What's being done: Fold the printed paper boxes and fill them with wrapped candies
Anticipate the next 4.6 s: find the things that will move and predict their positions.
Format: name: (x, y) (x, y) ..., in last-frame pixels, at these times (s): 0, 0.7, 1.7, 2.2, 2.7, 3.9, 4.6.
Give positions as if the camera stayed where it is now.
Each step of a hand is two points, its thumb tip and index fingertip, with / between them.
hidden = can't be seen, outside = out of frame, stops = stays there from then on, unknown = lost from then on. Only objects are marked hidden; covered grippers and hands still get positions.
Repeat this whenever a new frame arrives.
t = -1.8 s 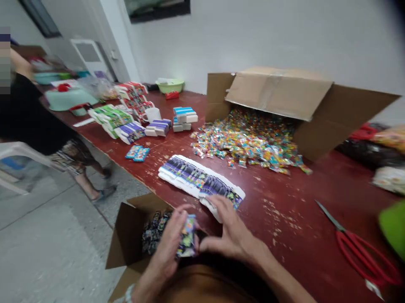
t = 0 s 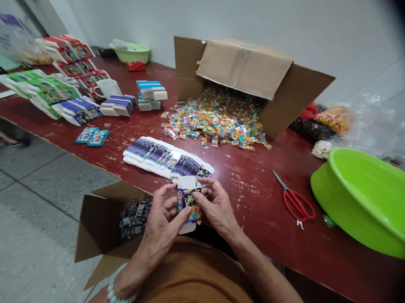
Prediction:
purple printed candy box: (189, 205) (188, 217) (183, 217) (180, 232) (155, 243) (172, 228) (171, 226)
small wrapped candy: hidden hidden hidden (211, 145) (224, 158) hidden hidden
left hand: (192, 206)/(178, 186) (188, 201)/(185, 200) (182, 194)/(195, 204) (182, 212)/(182, 206) (155, 241)/(160, 234) (175, 194)/(187, 204) (171, 194)/(193, 200)
right hand: (193, 192)/(196, 185) (192, 197)/(195, 190) (187, 199)/(188, 204) (207, 152)/(204, 146) (226, 159)/(223, 159) (180, 209)/(176, 211) (179, 210)/(175, 211)

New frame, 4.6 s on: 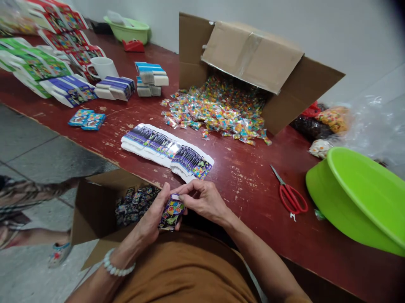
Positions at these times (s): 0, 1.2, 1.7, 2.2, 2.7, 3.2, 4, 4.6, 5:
purple printed candy box: (171, 213) (143, 199) hidden hidden hidden hidden hidden hidden hidden
purple printed candy box: (201, 171) (201, 171) (200, 179) (185, 203) (189, 197) (187, 204) (183, 203) (181, 208) (163, 222)
left hand: (172, 182)/(193, 190) (139, 179)/(139, 176) (177, 184)/(176, 172) (198, 205)/(199, 209) (190, 195)/(175, 176) (186, 187)/(184, 188) (183, 182)/(196, 195) (185, 186)/(190, 184) (165, 216)/(162, 214)
right hand: (180, 198)/(176, 199) (190, 183)/(204, 155) (214, 164)/(214, 166) (195, 186)/(193, 174) (194, 182)/(199, 172) (191, 186)/(195, 181) (187, 185)/(188, 187) (188, 184)/(188, 187) (205, 139)/(202, 136)

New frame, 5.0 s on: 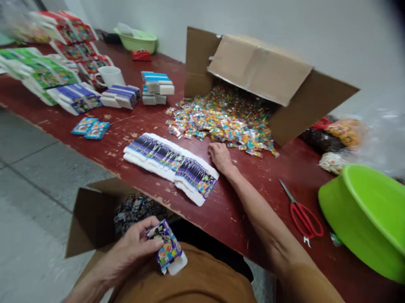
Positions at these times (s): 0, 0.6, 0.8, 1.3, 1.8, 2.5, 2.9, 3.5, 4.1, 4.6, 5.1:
purple printed candy box: (166, 246) (167, 235) (170, 231) (171, 246) (179, 257) (167, 244) hidden hidden hidden hidden hidden
purple printed candy box: (205, 187) (205, 187) (205, 187) (205, 187) (205, 187) (205, 187) (205, 187) (221, 221) (186, 223) (192, 215) (189, 231)
orange wrapped candy: (211, 149) (176, 213) (169, 225) hidden hidden hidden hidden hidden hidden hidden hidden
left hand: (169, 240)/(165, 235) (176, 241)/(177, 223) (180, 240)/(179, 221) (179, 221)/(184, 208) (183, 223)/(199, 217) (162, 214)/(170, 208) (74, 195)/(62, 184) (199, 225)/(208, 216) (202, 230)/(201, 234) (195, 222)/(179, 194) (190, 214)/(187, 208)
right hand: (212, 149)/(209, 146) (176, 210)/(181, 209) (172, 222)/(174, 227) (179, 230)/(181, 230) (186, 236)/(188, 238) (162, 271)/(167, 213) (203, 190)/(216, 172) (227, 198)/(230, 194) (198, 222)/(196, 206) (201, 207)/(204, 196) (199, 212)/(203, 213)

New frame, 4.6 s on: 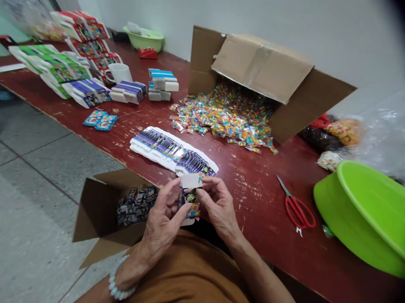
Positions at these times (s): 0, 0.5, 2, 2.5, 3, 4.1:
purple printed candy box: (190, 200) (191, 214) (189, 212) hidden hidden (182, 212)
handful of wrapped candies: hidden hidden hidden (249, 136) (229, 155) hidden
left hand: (193, 204)/(178, 180) (188, 197)/(186, 194) (189, 187)/(192, 185) unknown
right hand: (198, 191)/(202, 182) (196, 194)/(200, 197) (197, 198)/(190, 200) (243, 132)/(251, 129) (234, 151)/(232, 149) (190, 199)/(186, 202)

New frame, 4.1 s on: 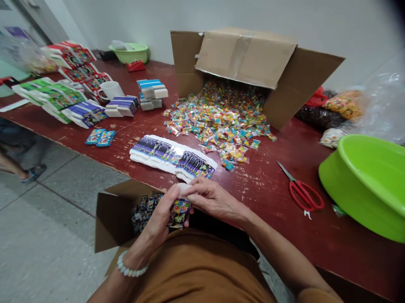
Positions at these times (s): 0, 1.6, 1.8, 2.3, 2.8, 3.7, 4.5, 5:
purple printed candy box: (204, 172) (204, 172) (202, 174) (196, 214) (190, 199) (191, 213) (189, 208) (189, 209)
left hand: (180, 188)/(190, 194) (129, 186)/(126, 181) (156, 187)/(150, 177) (205, 218)/(213, 216) (200, 199)/(197, 196) (192, 196)/(183, 186) (187, 191)/(198, 187) (191, 192)/(199, 186)
right hand: (187, 197)/(184, 201) (205, 173)/(212, 161) (205, 170)/(215, 166) (203, 187)/(202, 184) (197, 190)/(199, 191) (194, 192)/(198, 191) (192, 194)/(194, 194) (193, 194)/(193, 196)

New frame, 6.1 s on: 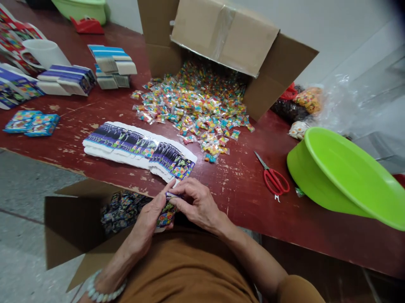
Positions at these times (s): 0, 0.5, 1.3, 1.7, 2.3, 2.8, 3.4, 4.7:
purple printed candy box: (166, 213) (167, 207) (165, 210) (169, 233) (140, 224) (166, 210) (162, 216) (150, 218)
orange and yellow wrapped candy: hidden hidden hidden hidden (221, 147) (172, 187) hidden hidden
left hand: (168, 193)/(174, 182) (163, 188)/(170, 179) (163, 191)/(170, 181) (173, 211)/(179, 189) (145, 222)/(150, 211) (178, 207)/(176, 194) (168, 196)/(172, 195) (146, 189)/(155, 184)
right hand: (171, 200)/(169, 198) (160, 226)/(167, 182) (161, 228)/(161, 185) (161, 258)/(152, 206) (217, 148)/(216, 148) (172, 182)/(174, 172) (164, 206)/(165, 194) (143, 242)/(140, 198)

